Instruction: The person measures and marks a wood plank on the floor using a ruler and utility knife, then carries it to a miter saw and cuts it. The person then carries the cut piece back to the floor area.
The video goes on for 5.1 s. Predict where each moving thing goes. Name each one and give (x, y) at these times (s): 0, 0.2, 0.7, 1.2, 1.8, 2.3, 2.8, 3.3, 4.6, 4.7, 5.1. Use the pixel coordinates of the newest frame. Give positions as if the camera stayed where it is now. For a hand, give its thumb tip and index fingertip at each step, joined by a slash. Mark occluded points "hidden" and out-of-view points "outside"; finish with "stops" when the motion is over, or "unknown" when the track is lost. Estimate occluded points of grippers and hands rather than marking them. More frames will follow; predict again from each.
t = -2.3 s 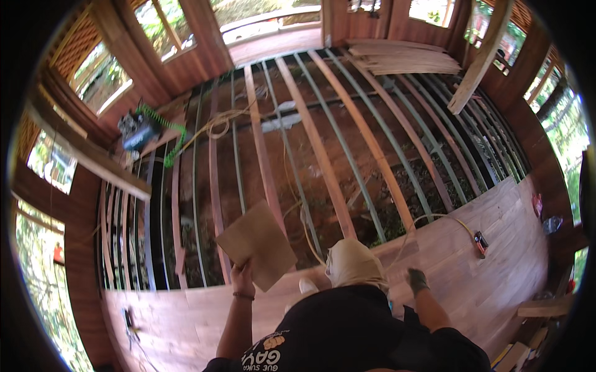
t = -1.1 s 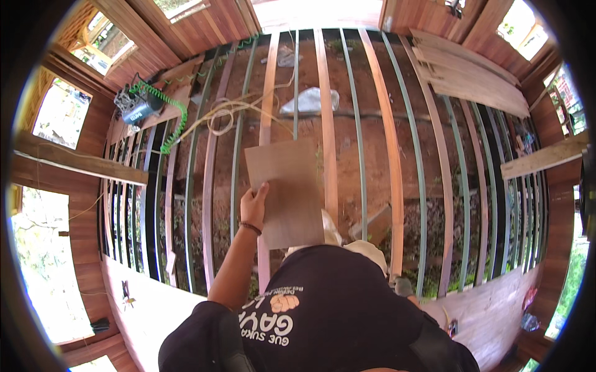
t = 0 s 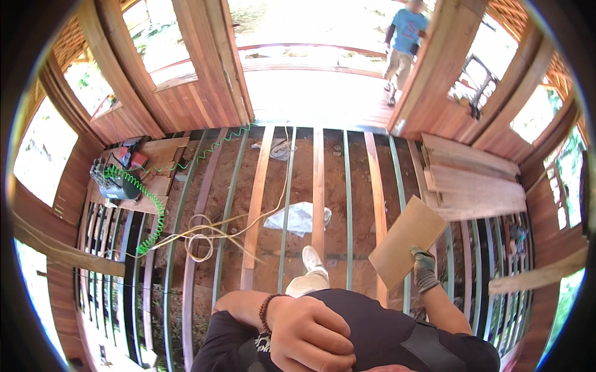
short wooden board: (408, 242) (415, 211) (385, 169) (358, 106) (326, 45) (331, 37) (336, 32) (357, 30) (437, 50) (441, 53) (460, 63)
left hand: outside/(335, 368) (318, 191)/(322, 191) (338, 67)/(341, 71) (322, 78)/(323, 79) (304, 55)/(304, 59) (315, 37)/(317, 41) (323, 29)/(326, 32) (346, 27)/(347, 30) (432, 43)/(434, 46) (436, 45)/(438, 48) (457, 56)/(458, 59)
right hand: (412, 247)/(412, 246) (420, 216)/(420, 216) (388, 173)/(389, 177) (362, 109)/(364, 111) (332, 41)/(330, 43) (335, 36)/(334, 38) (341, 35)/(339, 36) (371, 31)/(368, 32) (445, 57)/(445, 59) (448, 59)/(448, 61) (465, 69)/(464, 70)

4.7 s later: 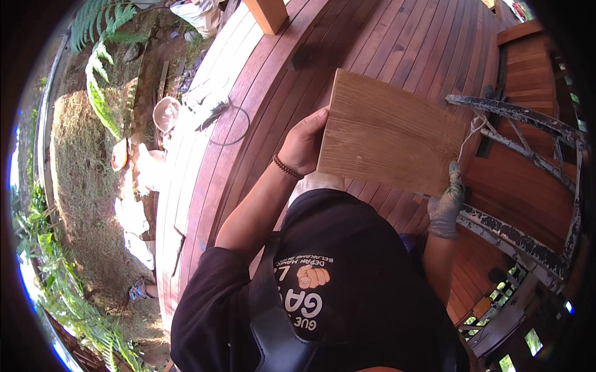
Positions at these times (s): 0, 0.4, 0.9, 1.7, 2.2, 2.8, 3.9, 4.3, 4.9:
short wooden board: (391, 134) (448, 29) outside hidden hidden hidden hidden hidden hidden
left hand: (323, 107)/(346, 105) outside outside unknown
right hand: (456, 165)/(448, 156) (490, 83)/(482, 74) (504, 7)/(500, 4) unknown

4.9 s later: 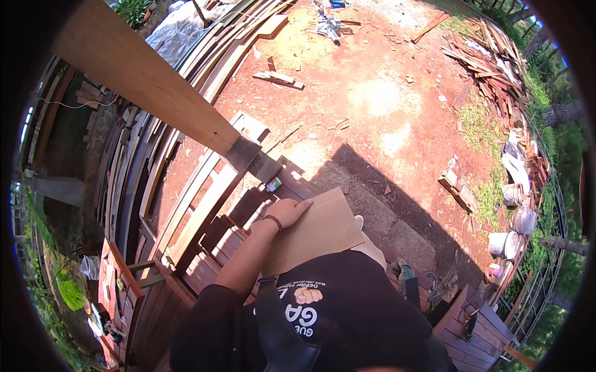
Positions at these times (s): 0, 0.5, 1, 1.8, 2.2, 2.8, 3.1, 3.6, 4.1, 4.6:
short wooden board: (314, 230) (356, 138) (340, 66) (331, 20) (327, 28) (336, 20) stops
left hand: (309, 200)/(297, 210) (348, 119)/(341, 135) (338, 58)/(342, 64) (334, 20)/(337, 19) (330, 29)/(332, 28) (332, 23)/(335, 24) stops
right hand: (400, 259)/(395, 264) (436, 171)/(432, 175) (407, 124)/(409, 129) (369, 19)/(369, 21) (339, 27)/(338, 26) (336, 37)/(332, 35) (335, 45)/(335, 45) (337, 46)/(337, 47) (352, 43)/(352, 44) (357, 38)/(355, 40)

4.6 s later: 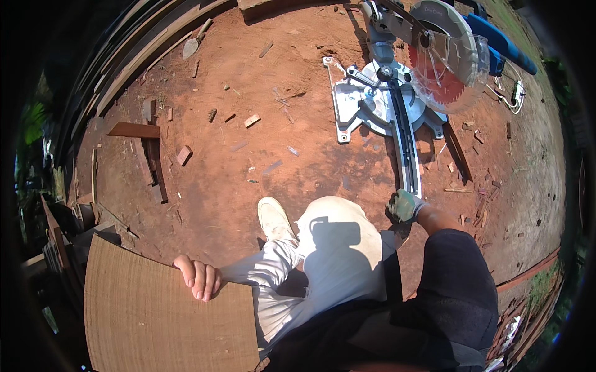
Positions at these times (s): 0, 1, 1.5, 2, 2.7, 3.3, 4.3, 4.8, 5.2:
short wooden board: (168, 313) (162, 299) (195, 177) (351, 145) (359, 120) stops
blue and silver miter saw: (415, 76) (415, 77) (422, 73) (422, 73) (422, 73) (423, 81) (421, 106) stops
left hand: (169, 278)/(186, 285) (175, 260)/(191, 270) (158, 153)/(190, 161) (300, 108)/(279, 105) (324, 119)/(323, 119) (330, 115)/(331, 117) stops
right hand: (396, 215)/(392, 207) (393, 185)/(411, 183) (386, 179)/(401, 156) (400, 164)/(391, 159) (416, 138)/(409, 141) (494, 82)/(498, 70) (463, 161)/(481, 140) unknown

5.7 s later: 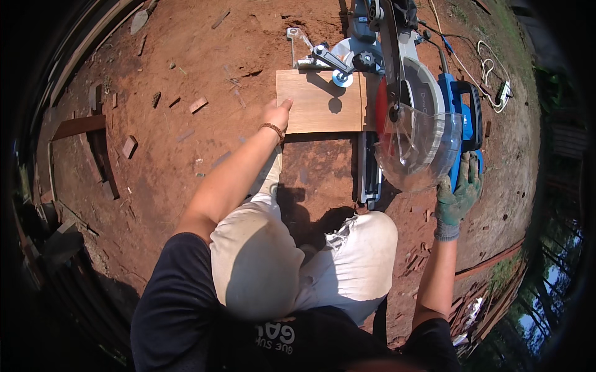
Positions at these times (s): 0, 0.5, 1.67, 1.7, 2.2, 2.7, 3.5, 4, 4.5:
blue and silver miter saw: (402, 102) (404, 102) (425, 90) (425, 90) (427, 87) (428, 90) (426, 91) (420, 80) (420, 78)
metal hold-down clamp with black knob: (339, 64) (339, 64) (346, 64) (346, 64) (337, 64) (340, 64) (338, 66) (324, 68) (325, 71)
left hand: (290, 98)/(291, 100) (290, 99)/(287, 101) (352, 73)/(357, 51) (344, 69)/(352, 47) (318, 65)/(326, 52) (319, 62)/(324, 52) (314, 59)/(322, 54) (312, 50)/(318, 43) (330, 50)/(317, 52)
right hand: (442, 172)/(467, 152) (443, 172)/(467, 152) (533, 138)/(533, 121) (533, 138)/(533, 122) (534, 138)/(534, 119) (535, 136)/(537, 118) (528, 139)/(529, 120) (523, 118)/(521, 100) (520, 116)/(521, 98)

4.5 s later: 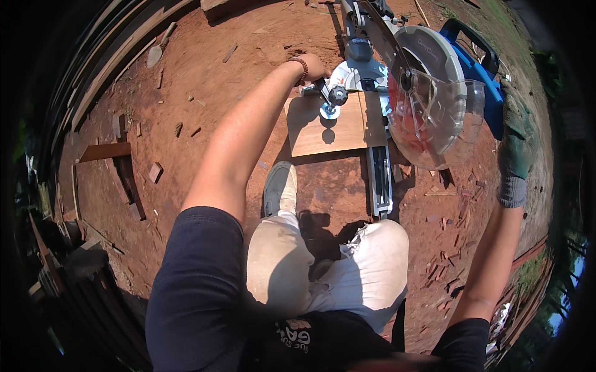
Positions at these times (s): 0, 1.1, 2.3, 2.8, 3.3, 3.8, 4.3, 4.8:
left hand: (330, 74)/(318, 77) (318, 73)/(328, 74) (324, 100)/(310, 81) (322, 86)/(316, 78) (316, 69)/(317, 73) (332, 72)/(321, 77) (326, 75)/(323, 79) (353, 98)/(334, 88)

